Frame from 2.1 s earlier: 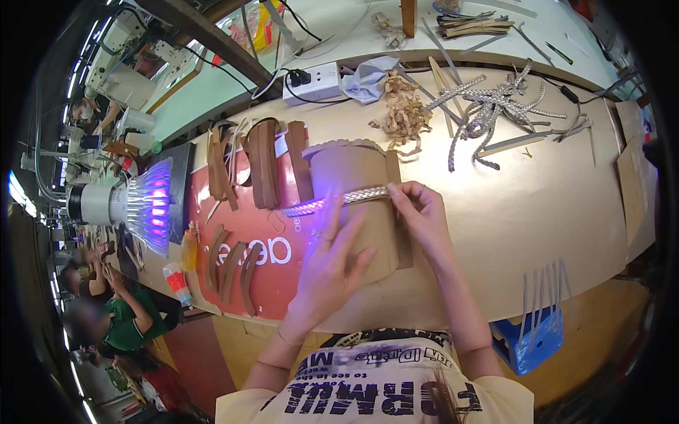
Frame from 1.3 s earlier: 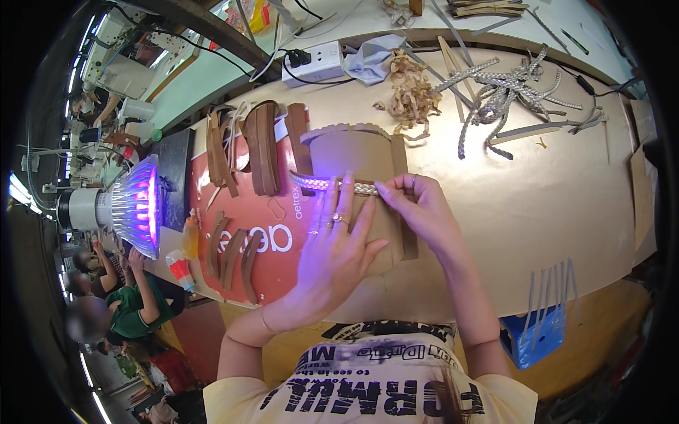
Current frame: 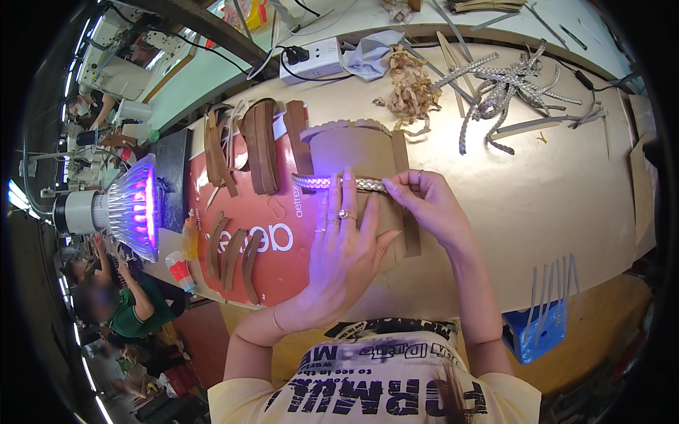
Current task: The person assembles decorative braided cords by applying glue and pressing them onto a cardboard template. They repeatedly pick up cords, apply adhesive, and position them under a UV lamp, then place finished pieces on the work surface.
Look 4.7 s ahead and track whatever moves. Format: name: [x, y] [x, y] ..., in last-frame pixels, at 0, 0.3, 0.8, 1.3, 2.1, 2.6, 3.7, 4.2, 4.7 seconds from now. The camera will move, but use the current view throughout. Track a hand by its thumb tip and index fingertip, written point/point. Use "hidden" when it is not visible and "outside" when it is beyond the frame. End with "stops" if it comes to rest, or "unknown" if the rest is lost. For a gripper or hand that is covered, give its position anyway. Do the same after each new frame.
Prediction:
silver braided strap with brown backing: [342, 183] [341, 183] [341, 183] [342, 181] [341, 181] [339, 181] [339, 188] [343, 182] [329, 202]
right hand: [385, 182]/[383, 190] [380, 180]/[381, 190] [380, 185]/[385, 196] [383, 173]/[391, 188] [378, 177]/[391, 158] [379, 175]/[401, 157] [379, 180]/[409, 170] [387, 177]/[398, 172] [381, 201]/[377, 180]

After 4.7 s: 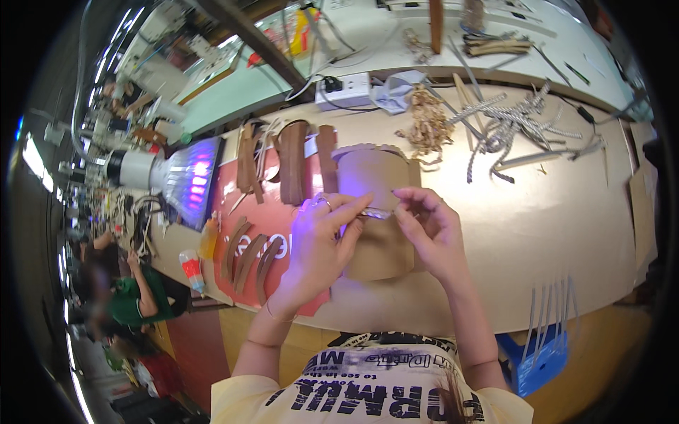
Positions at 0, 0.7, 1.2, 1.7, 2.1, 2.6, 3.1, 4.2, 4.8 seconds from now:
silver braided strap with brown backing: [352, 210] [361, 184] [367, 219] [350, 250] [344, 259] [352, 262] [347, 261] [344, 215] [342, 212]
left hand: [357, 220]/[366, 195] [372, 205]/[387, 184] [377, 231]/[377, 204] [361, 249]/[367, 234] [374, 271]/[373, 262] [376, 288]/[382, 283] [377, 298]/[381, 288] [378, 265]/[375, 243] [374, 250]/[372, 242]
right hand: [397, 212]/[394, 195] [403, 226]/[400, 210] [397, 218]/[395, 199] [387, 249]/[383, 231] [395, 266]/[387, 256] [410, 289]/[400, 286] [412, 290]/[396, 295] [409, 259]/[403, 255] [399, 248]/[406, 236]

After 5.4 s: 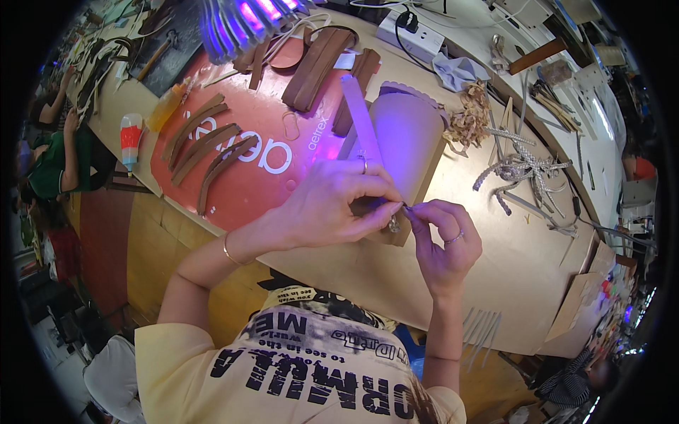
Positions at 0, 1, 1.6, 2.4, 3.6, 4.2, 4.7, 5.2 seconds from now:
silver braided strap with brown backing: [370, 148] [364, 154] [366, 158] [368, 158] [360, 156] [366, 159] [365, 158] [376, 181]
left hand: [387, 207]/[391, 198] [380, 163]/[378, 161] [377, 160]/[378, 164] [384, 165]/[379, 164] [372, 165]/[372, 168] [367, 194]/[374, 185] [350, 193]/[383, 179] [370, 191]/[395, 176]
right hand: [410, 212]/[418, 208] [398, 223]/[412, 225] [401, 225]/[419, 238] [394, 229]/[417, 242] [382, 251]/[389, 269] [374, 248]/[409, 222] [397, 212]/[400, 193] [415, 208]/[418, 197]

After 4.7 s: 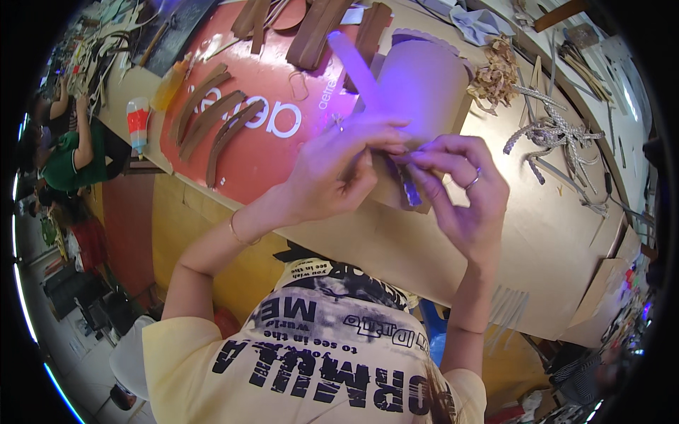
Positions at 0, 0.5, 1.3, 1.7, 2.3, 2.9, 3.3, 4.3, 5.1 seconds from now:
silver braided strap with brown backing: [378, 111] [392, 138] [388, 138] [391, 140] [376, 138] [375, 139] [375, 138] [374, 137] [274, 128]
left hand: [363, 153]/[399, 135] [386, 149]/[414, 132] [382, 163]/[397, 149] [387, 177]/[397, 164] [372, 183]/[410, 154] [376, 184]/[407, 157] [372, 188]/[408, 150] [401, 172]/[422, 138] [269, 113]/[279, 111]
right hand: [418, 174]/[420, 150] [439, 170]/[442, 156] [445, 165]/[445, 157] [450, 153]/[434, 166] [434, 148]/[428, 157] [428, 150]/[432, 163] [425, 152]/[436, 168] [445, 177]/[463, 155] [446, 173]/[453, 155]

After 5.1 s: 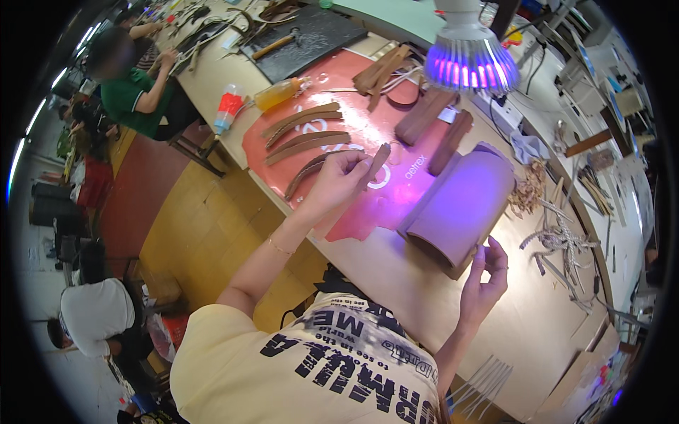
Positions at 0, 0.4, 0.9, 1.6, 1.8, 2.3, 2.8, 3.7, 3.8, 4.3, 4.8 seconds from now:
silver braided strap with brown backing: [366, 176] [340, 179] [417, 181] [467, 206] [466, 208] [466, 212] [449, 224] [342, 175] [343, 174] [313, 138] [302, 117]
curved brown strap: [308, 171] [308, 171] [308, 171] [308, 171] [308, 171] [308, 171] [308, 171] [330, 157] [333, 152] [306, 132] [297, 113]
curved brown strap: [306, 143] [306, 143] [306, 143] [306, 143] [306, 143] [306, 143] [306, 143] [306, 143] [306, 143] [306, 129] [299, 110]
left hand: [369, 163]/[374, 164] [344, 187]/[341, 165] [388, 187]/[395, 179] [447, 235]/[466, 194] [447, 240]/[461, 197] [450, 246]/[457, 196] [456, 232]/[472, 191] [333, 179]/[344, 165] [329, 172]/[339, 158] [299, 141]/[300, 105] [287, 131]/[284, 114]
right hand: [482, 250]/[489, 239] [484, 259]/[490, 250] [500, 246]/[517, 232] [444, 232]/[474, 205] [444, 236]/[472, 209] [451, 238]/[491, 222] [510, 266]/[525, 260] [560, 412]/outside [561, 423]/outside [573, 390]/[570, 341] [550, 351]/[549, 349]

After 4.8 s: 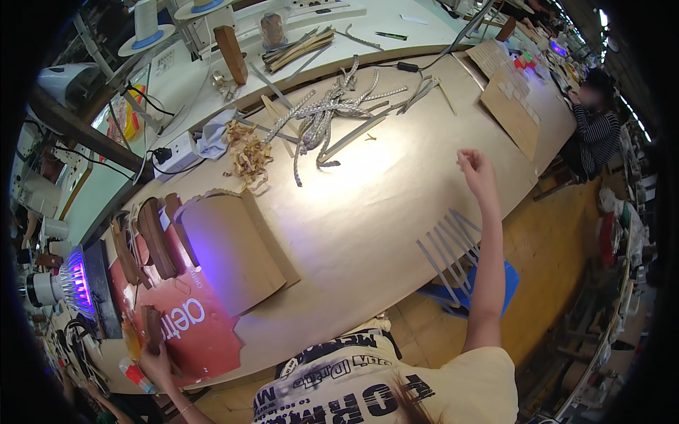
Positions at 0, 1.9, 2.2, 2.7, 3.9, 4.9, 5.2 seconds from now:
gray strip with scalloped edge: hidden [260, 277] [259, 271] [256, 276] [228, 270] [233, 275] [232, 275]
left hand: [163, 343]/[150, 338] [220, 265]/[209, 236] [212, 258]/[209, 231] [239, 261]/[228, 232] [239, 277]/[228, 267] [244, 283]/[231, 266] [241, 283]/[230, 270]
right hand: [456, 150]/[455, 149] [313, 302]/[297, 291] [314, 298]/[300, 288] [296, 302]/[283, 287] [232, 241]/[237, 230] [232, 231]/[243, 228] [233, 232]/[243, 229]

